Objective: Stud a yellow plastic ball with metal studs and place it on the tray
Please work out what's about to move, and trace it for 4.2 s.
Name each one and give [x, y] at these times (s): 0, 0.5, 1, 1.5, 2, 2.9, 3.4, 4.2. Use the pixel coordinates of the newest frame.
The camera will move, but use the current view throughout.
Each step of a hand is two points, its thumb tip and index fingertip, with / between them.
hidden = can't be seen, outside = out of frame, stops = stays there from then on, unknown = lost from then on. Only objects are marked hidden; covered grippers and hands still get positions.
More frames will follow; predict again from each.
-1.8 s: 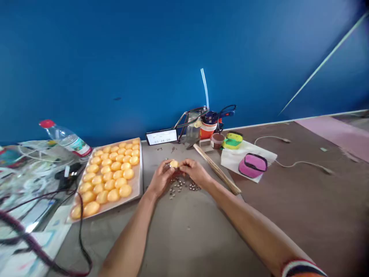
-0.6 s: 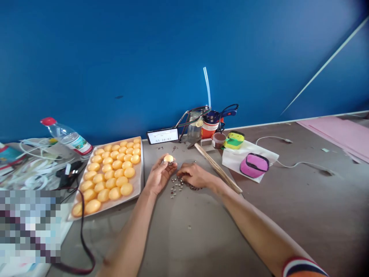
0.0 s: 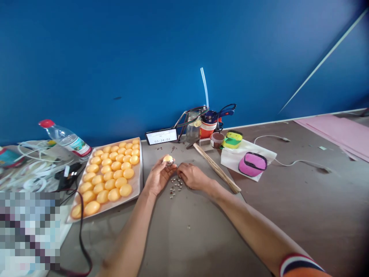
left hand: [167, 162]/[169, 156] [165, 160]/[169, 159] [170, 164]/[169, 154] [171, 165]/[172, 159] [171, 165]/[172, 161] [174, 167]/[174, 161] [164, 160]/[168, 160] [165, 161]/[168, 156]
right hand: [181, 174]/[178, 175] [181, 174]/[179, 177] [182, 163]/[178, 164] [180, 166]/[180, 166] [179, 167]/[179, 166] [179, 167]/[182, 167] [178, 178]/[177, 176] [185, 167]/[181, 168]

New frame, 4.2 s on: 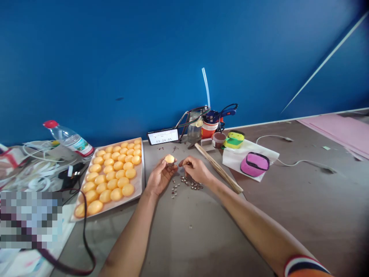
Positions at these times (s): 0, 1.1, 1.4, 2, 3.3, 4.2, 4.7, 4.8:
yellow plastic ball with metal studs: [170, 159] [175, 163] [175, 163] [175, 164] [169, 160] [175, 163] stops
left hand: [166, 161]/[169, 156] [173, 165]/[176, 162] [174, 165]/[176, 162] [177, 167]/[176, 162] [167, 160]/[172, 161] [173, 164]/[176, 163] [173, 164]/[178, 165] [173, 164]/[178, 165]
right hand: [186, 167]/[183, 168] [180, 168]/[179, 168] [180, 168]/[179, 168] [181, 167]/[182, 167] [179, 180]/[178, 182] [182, 166]/[180, 166] stops

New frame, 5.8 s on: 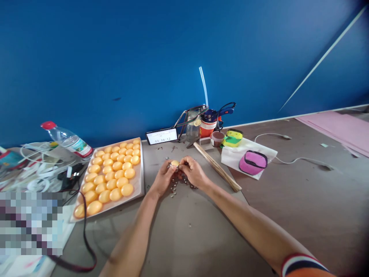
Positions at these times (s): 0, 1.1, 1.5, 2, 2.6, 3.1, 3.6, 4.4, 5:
yellow plastic ball with metal studs: [175, 165] [166, 159] [167, 159] [170, 160] [172, 162] [174, 163] [174, 163] [176, 165] [172, 162]
left hand: [175, 166]/[177, 166] [164, 160]/[168, 157] [165, 160]/[168, 156] [170, 163]/[170, 155] [173, 164]/[175, 161] [174, 165]/[176, 161] [175, 166]/[176, 161] [179, 169]/[177, 163] [171, 163]/[174, 162]
right hand: [180, 166]/[182, 166] [181, 172]/[177, 172] [181, 172]/[178, 174] [184, 161]/[181, 161] [182, 162]/[182, 163] [181, 165]/[179, 165] [181, 165]/[181, 167] [182, 167]/[183, 165] [184, 170]/[181, 168]

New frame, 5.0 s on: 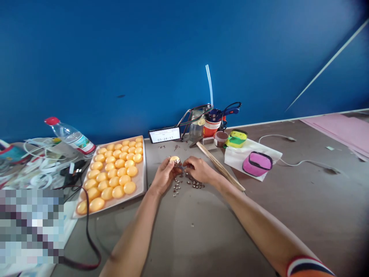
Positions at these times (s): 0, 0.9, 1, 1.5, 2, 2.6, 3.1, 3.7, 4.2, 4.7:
left hand: [174, 162]/[177, 161] [168, 158]/[172, 157] [169, 158]/[172, 157] [173, 161]/[175, 155] [176, 164]/[175, 154] [176, 165]/[177, 158] [178, 165]/[178, 159] [175, 162]/[180, 162] [169, 159]/[176, 161] [166, 157]/[174, 160]
right hand: [187, 170]/[183, 167] [182, 176]/[179, 175] [181, 176]/[180, 177] [187, 161]/[187, 161] [187, 158]/[189, 159] [184, 165]/[183, 165] [184, 166]/[183, 167] [187, 164]/[186, 164] [189, 169]/[187, 170] [187, 171]/[183, 172]

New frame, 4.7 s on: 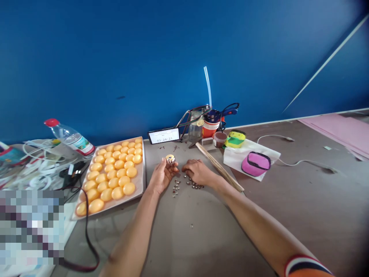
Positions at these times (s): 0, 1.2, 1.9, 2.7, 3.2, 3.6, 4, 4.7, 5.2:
yellow plastic ball with metal studs: [170, 159] [176, 163] [177, 163] [174, 161] stops
left hand: [166, 158]/[173, 160] [175, 161]/[179, 163] [176, 163]/[180, 163] [171, 160]/[176, 159] [174, 163]/[175, 159] [175, 162]/[176, 163] [174, 162]/[176, 162] [169, 159]/[173, 161] [174, 164]/[172, 153]
right hand: [187, 171]/[183, 173] [183, 166]/[182, 166] [183, 166]/[184, 166] [188, 162]/[188, 162] [194, 167]/[190, 166] [194, 172]/[190, 170] [192, 176]/[188, 171] [191, 176]/[189, 177] [187, 163]/[188, 163]

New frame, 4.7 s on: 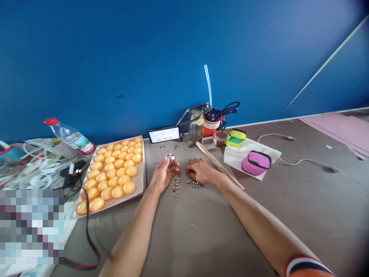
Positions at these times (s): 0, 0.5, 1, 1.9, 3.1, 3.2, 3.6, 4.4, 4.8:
yellow plastic ball with metal studs: [170, 158] [172, 159] [173, 160] [175, 160] [178, 162] [178, 163] [179, 163] [176, 160] [176, 160]
left hand: [169, 158]/[172, 160] [174, 163]/[172, 153] [175, 163]/[173, 153] [175, 164]/[175, 154] [179, 166]/[180, 158] [179, 166]/[180, 158] [181, 168]/[180, 159] [176, 164]/[177, 156] [176, 163]/[177, 156]
right hand: [191, 175]/[189, 176] [187, 162]/[188, 162] [185, 163]/[184, 163] [186, 163]/[186, 162] [184, 166]/[183, 166] [184, 166]/[183, 166] [185, 166]/[186, 167] [191, 171]/[188, 170] [196, 172]/[193, 173]

